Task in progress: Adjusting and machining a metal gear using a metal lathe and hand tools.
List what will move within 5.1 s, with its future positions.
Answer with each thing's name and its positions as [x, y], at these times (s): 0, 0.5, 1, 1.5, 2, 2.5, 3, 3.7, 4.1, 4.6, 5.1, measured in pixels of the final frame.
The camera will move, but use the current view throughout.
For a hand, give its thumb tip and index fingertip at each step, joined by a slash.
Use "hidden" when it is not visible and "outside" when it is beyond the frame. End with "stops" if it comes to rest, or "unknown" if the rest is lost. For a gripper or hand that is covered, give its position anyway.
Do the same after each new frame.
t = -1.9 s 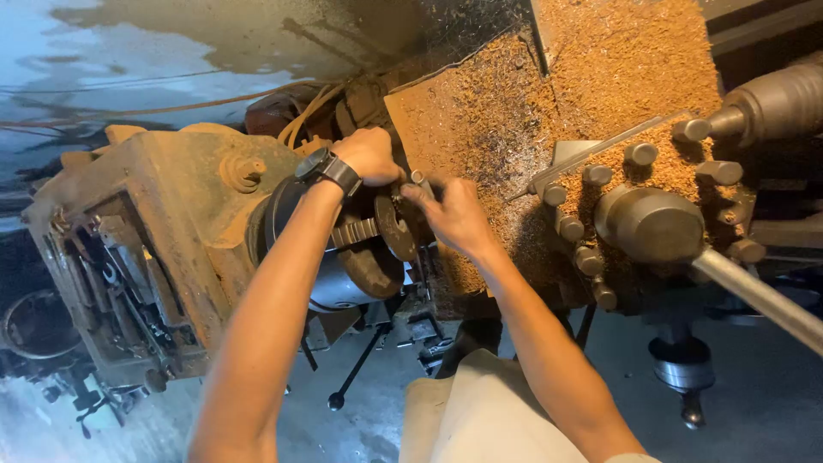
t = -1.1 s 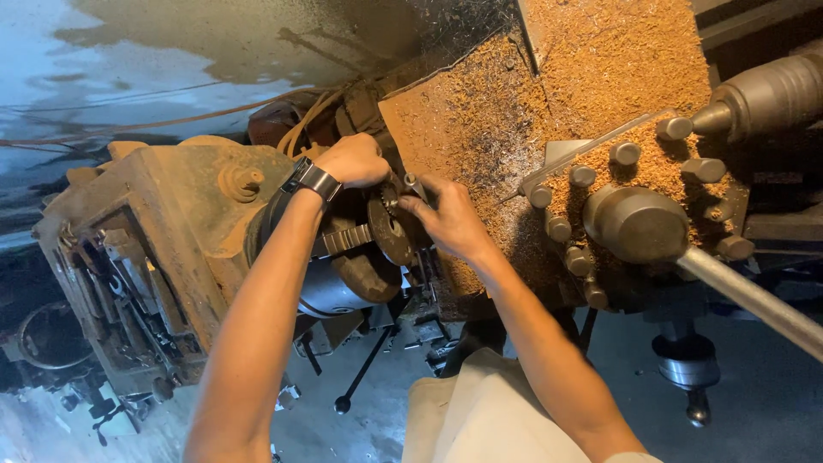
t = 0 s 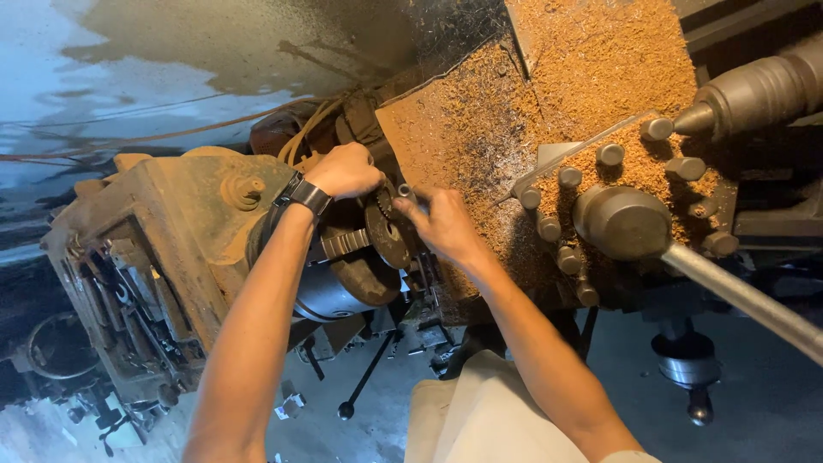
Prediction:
small toothed metal gear: [385, 193] [387, 199] [364, 335] [379, 364] [381, 384] [374, 397] [377, 386] [381, 380] [385, 376] stops
tubular metal socket wrench: [409, 194] [429, 217] [407, 381] [402, 404] [415, 437] [405, 452] [405, 424] [417, 398] [431, 388] [433, 390] [430, 398]
left hand: [374, 176]/[361, 180] [378, 192]/[363, 191] [351, 351]/[342, 361] [373, 367]/[370, 373] [378, 392]/[372, 391] [369, 399]/[366, 392] [376, 389]/[366, 388] [377, 390]/[365, 394] [380, 395]/[367, 396] [383, 396]/[368, 403] [392, 390]/[375, 395]
right hand: [397, 204]/[402, 195] [404, 226]/[403, 212] [377, 380]/[382, 363] [388, 404]/[385, 393] [391, 424]/[391, 416] [385, 430]/[379, 428] [391, 414]/[390, 411] [406, 396]/[410, 393] [406, 386]/[421, 391] [411, 382]/[421, 382] [404, 391]/[414, 385]

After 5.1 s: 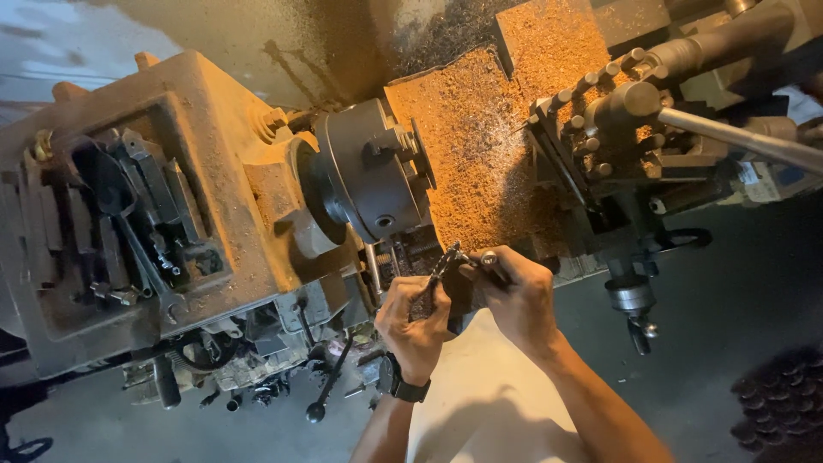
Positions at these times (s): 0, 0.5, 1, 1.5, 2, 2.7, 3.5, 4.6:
small toothed metal gear: [444, 265] [447, 272] [449, 273] [460, 284] [466, 301] [463, 294] [617, 245] [629, 93]
tubular metal socket wrench: [492, 265] [500, 262] [494, 258] [508, 293] [511, 277] [512, 285] [674, 253] [642, 47]
left hand: [440, 289]/[427, 291] [448, 294]/[433, 295] [449, 292]/[433, 295] [474, 333]/[463, 253] [473, 337]/[464, 260] [476, 324]/[454, 267] [600, 263]/[609, 242] [598, 106]/[594, 86]
right hand: [464, 268]/[474, 259] [470, 268]/[478, 263] [469, 265]/[476, 265] [473, 298]/[483, 282] [495, 287]/[492, 300] [482, 293]/[482, 278] [644, 258]/[631, 255] [644, 68]/[637, 78]

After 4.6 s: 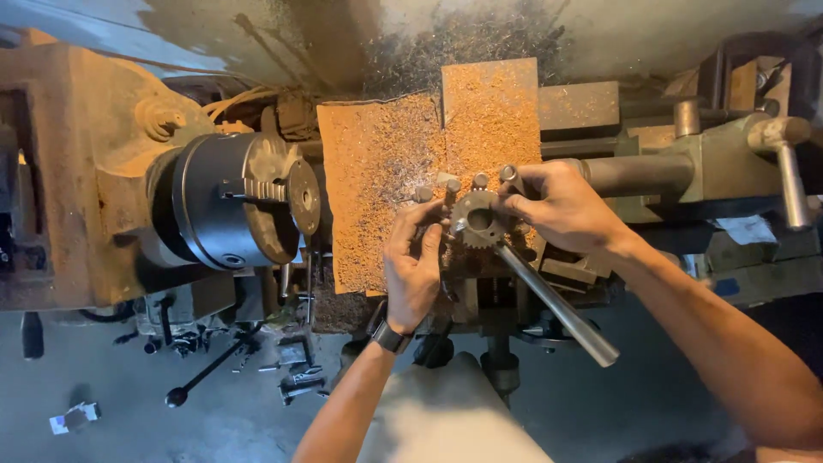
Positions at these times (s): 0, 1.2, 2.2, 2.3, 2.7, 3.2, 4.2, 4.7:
small toothed metal gear: [478, 220] [341, 425] [105, 400] [97, 394] [107, 395] [84, 382] [124, 392] [144, 388]
tubular metal socket wrench: [511, 176] [420, 402] [150, 350] [135, 342] [111, 349] [146, 332] [122, 390] [174, 364]
left hand: [438, 225]/[441, 204] outside/[318, 385] [95, 453]/[38, 388] [90, 447]/[36, 381] [92, 398]/[119, 371] [102, 410]/[70, 352] [133, 404]/[159, 355] [153, 421]/[112, 365]
right hand: [504, 199]/[500, 204] [381, 428]/[393, 419] [132, 376]/[168, 377] [121, 373]/[150, 366] [103, 375]/[129, 364] [140, 356]/[146, 323] [132, 391]/[107, 372] [156, 381]/[165, 380]

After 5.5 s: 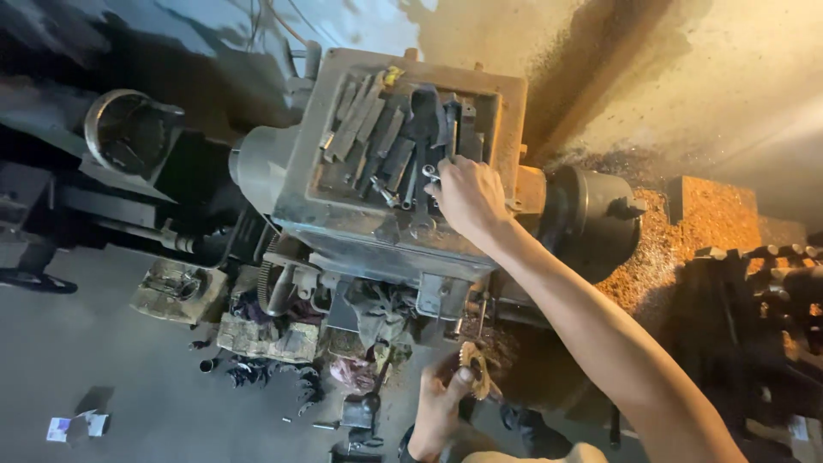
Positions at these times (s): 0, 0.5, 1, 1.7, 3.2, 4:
small toothed metal gear: [475, 369] [424, 367] [430, 387] [542, 403] [748, 449] [723, 459]
tubular metal socket wrench: hidden hidden [499, 228] [617, 416] outside hidden
small silver spanner: [432, 177] [437, 178] [470, 223] [580, 394] outside outside
left hand: [472, 370]/[479, 353] [401, 375]/[413, 354] [384, 390]/[427, 360] [554, 418]/[550, 377] outside/[724, 415] [688, 424]/[731, 450]
right hand: [429, 189]/[447, 182] [432, 191]/[447, 183] [482, 235]/[487, 225] [585, 412]/[579, 390] outside/[804, 441] outside/[794, 431]

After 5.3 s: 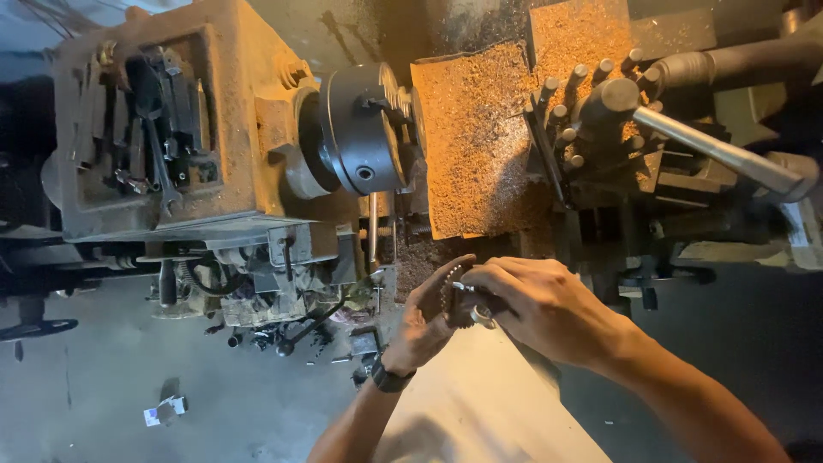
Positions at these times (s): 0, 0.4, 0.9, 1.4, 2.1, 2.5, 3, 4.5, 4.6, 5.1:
small toothed metal gear: [455, 295] [465, 295] [474, 295] [474, 295] [472, 300] [518, 289] [659, 257] [661, 238] [670, 233] [688, 270]
tubular metal socket wrench: [484, 316] [492, 297] [516, 291] [539, 281] [520, 309] [564, 334] [688, 284] [693, 249] [706, 256] [721, 321]
small silver spanner: [471, 289] [482, 290] [494, 286] [492, 290] [488, 295] [541, 300] [659, 315] [667, 281] [673, 282] hidden
left hand: [444, 322]/[467, 260] [471, 335]/[468, 256] [493, 331]/[475, 254] [490, 335]/[473, 256] [491, 344]/[478, 265] [525, 310]/[517, 270] [617, 305]/[612, 287] [612, 308]/[608, 306] [608, 308]/[604, 305] [707, 300]/[660, 255]
right hand: [485, 313]/[466, 278] [482, 303]/[490, 286] [497, 292]/[500, 281] [497, 302]/[502, 260] [495, 297]/[496, 284] [529, 334]/[548, 299] [668, 271]/[664, 281] [666, 239]/[665, 253] [676, 240]/[679, 253] [698, 303]/[713, 292]

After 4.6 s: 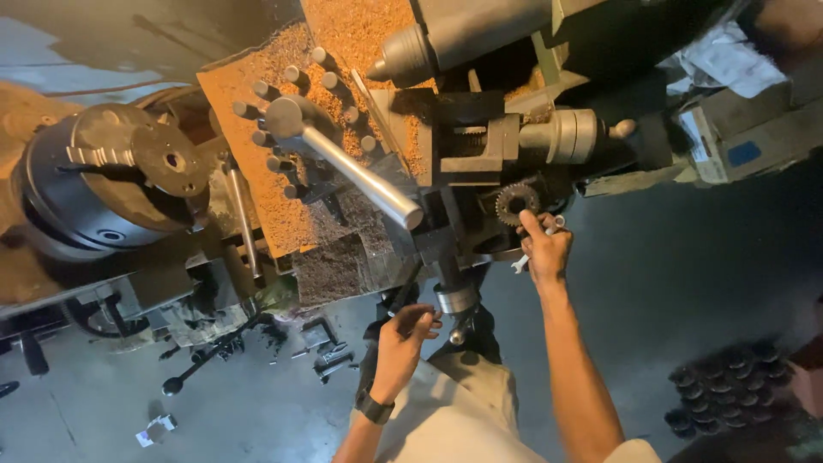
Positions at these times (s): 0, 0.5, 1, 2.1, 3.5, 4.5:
small toothed metal gear: [517, 205] [455, 282] [384, 393] [345, 425] [361, 430] [337, 378]
tubular metal socket wrench: [557, 224] [497, 332] [470, 409] [417, 432] [422, 439] outside
left hand: [428, 316]/[433, 309] [462, 319]/[436, 265] [391, 436]/[384, 345] outside/[358, 381] outside/[368, 387] [292, 365]/[373, 356]
right hand: [523, 212]/[530, 225] [480, 312]/[483, 302] [431, 409]/[432, 370] [380, 410]/[397, 396] [386, 420]/[405, 402] [433, 418]/[438, 378]

